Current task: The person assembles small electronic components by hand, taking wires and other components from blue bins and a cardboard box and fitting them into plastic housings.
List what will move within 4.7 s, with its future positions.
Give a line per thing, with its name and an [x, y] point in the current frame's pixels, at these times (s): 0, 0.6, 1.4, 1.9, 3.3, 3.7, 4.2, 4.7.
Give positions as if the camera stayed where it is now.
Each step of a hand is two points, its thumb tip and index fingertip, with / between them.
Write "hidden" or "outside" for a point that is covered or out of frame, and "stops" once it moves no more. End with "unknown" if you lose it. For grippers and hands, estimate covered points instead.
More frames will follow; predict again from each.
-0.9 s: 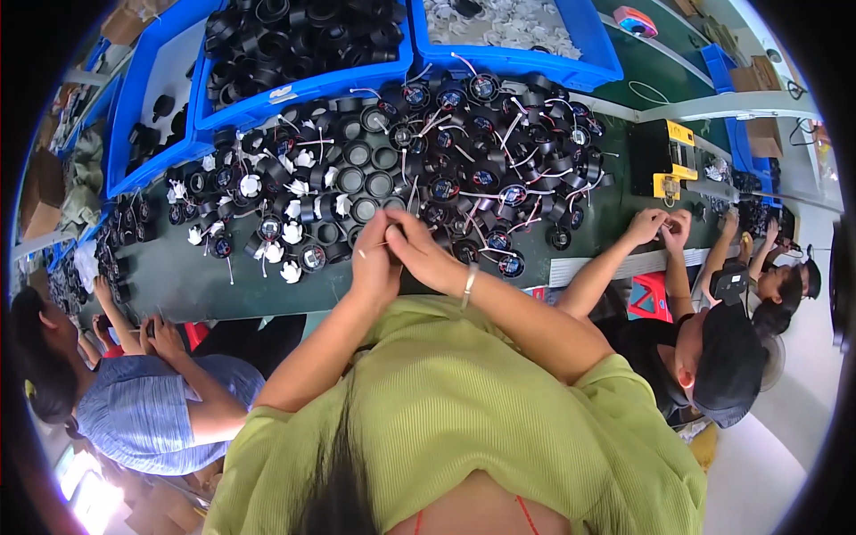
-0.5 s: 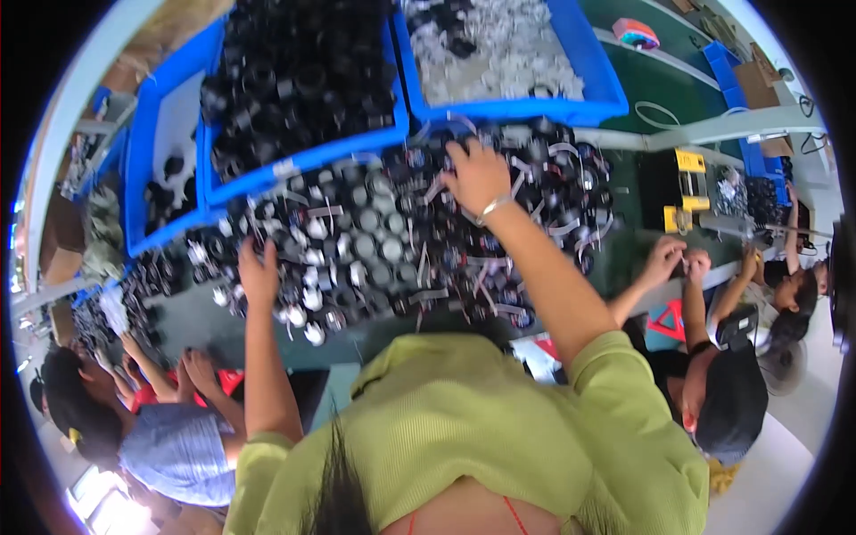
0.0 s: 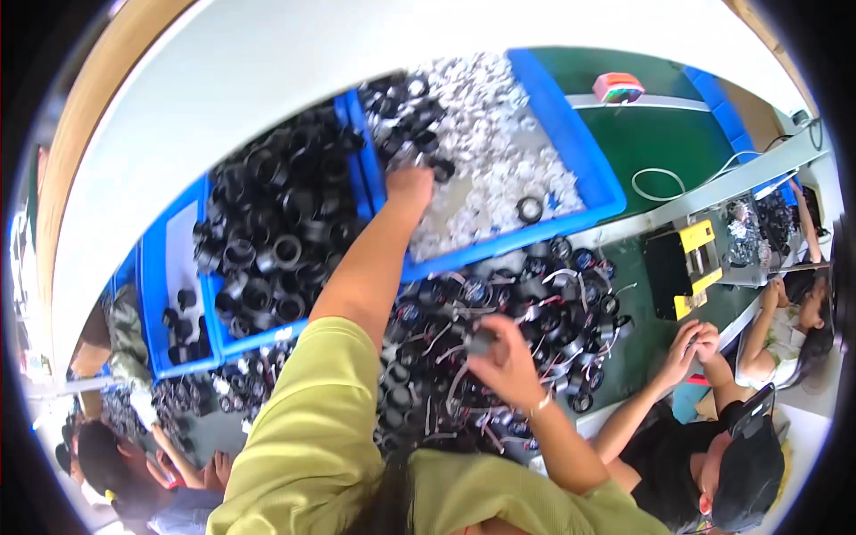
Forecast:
black cylindrical motor with wire: [483, 344] [538, 391] outside outside hidden hidden hidden hidden
white plastic impeller: hidden [423, 222] outside hidden hidden hidden hidden hidden
black cylindrical motor with wire: hidden hidden hidden hidden [548, 348] [482, 434] outside outside
white plastic impeller: hidden hidden hidden hidden [457, 193] [409, 400] [383, 517] [379, 533]
left hand: [429, 190]/[419, 181] [423, 193]/[427, 197] [318, 516]/[356, 512] outside/[403, 524] [467, 205]/[450, 195] [402, 392]/[416, 357] [357, 505]/[381, 494] [357, 520]/[384, 504]
right hand: [470, 362]/[483, 324] [565, 382]/[544, 365] outside/[364, 530] outside [571, 363]/[555, 320] [502, 434]/[487, 394] outside/[394, 515] outside/[389, 531]

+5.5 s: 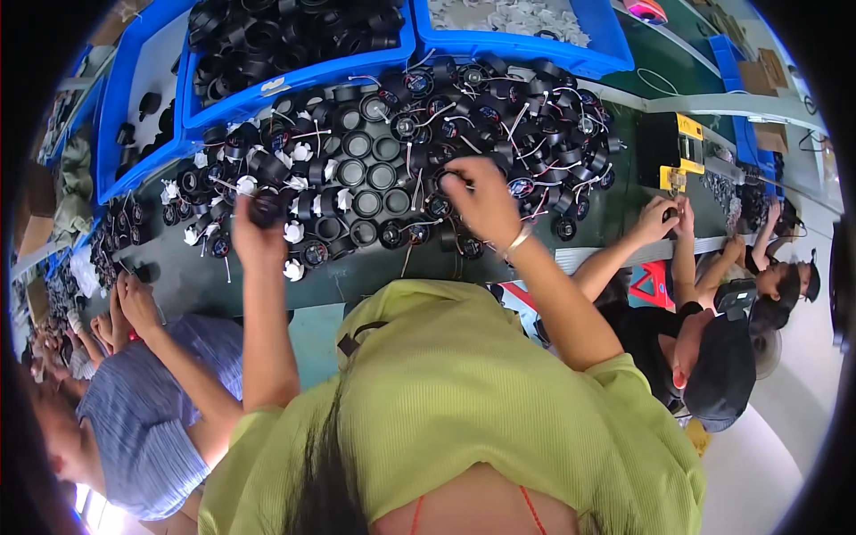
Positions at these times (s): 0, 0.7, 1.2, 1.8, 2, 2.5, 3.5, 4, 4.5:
black cylindrical motor with wire: [452, 185] [471, 134] [571, 102] [541, 164] [514, 216] [519, 322] [356, 251] hidden hidden
white plastic impeller: hidden hidden outside [458, 139] [458, 191] [464, 309] hidden hidden hidden
left hand: [243, 195]/[255, 190] [480, 18]/[476, 6] outside [390, 112]/[466, 79] [381, 172]/[470, 124] [445, 391]/[432, 196] [321, 214]/[356, 215] [316, 134]/[297, 111] [435, 19]/[429, 22]
right hand: [447, 184]/[451, 170] [457, 151]/[458, 113] [606, 110]/[566, 77] [510, 196]/[551, 113] [482, 249]/[528, 159] [486, 351]/[542, 258] [372, 272]/[365, 214] [499, 179]/[495, 165] [581, 156]/[553, 130]

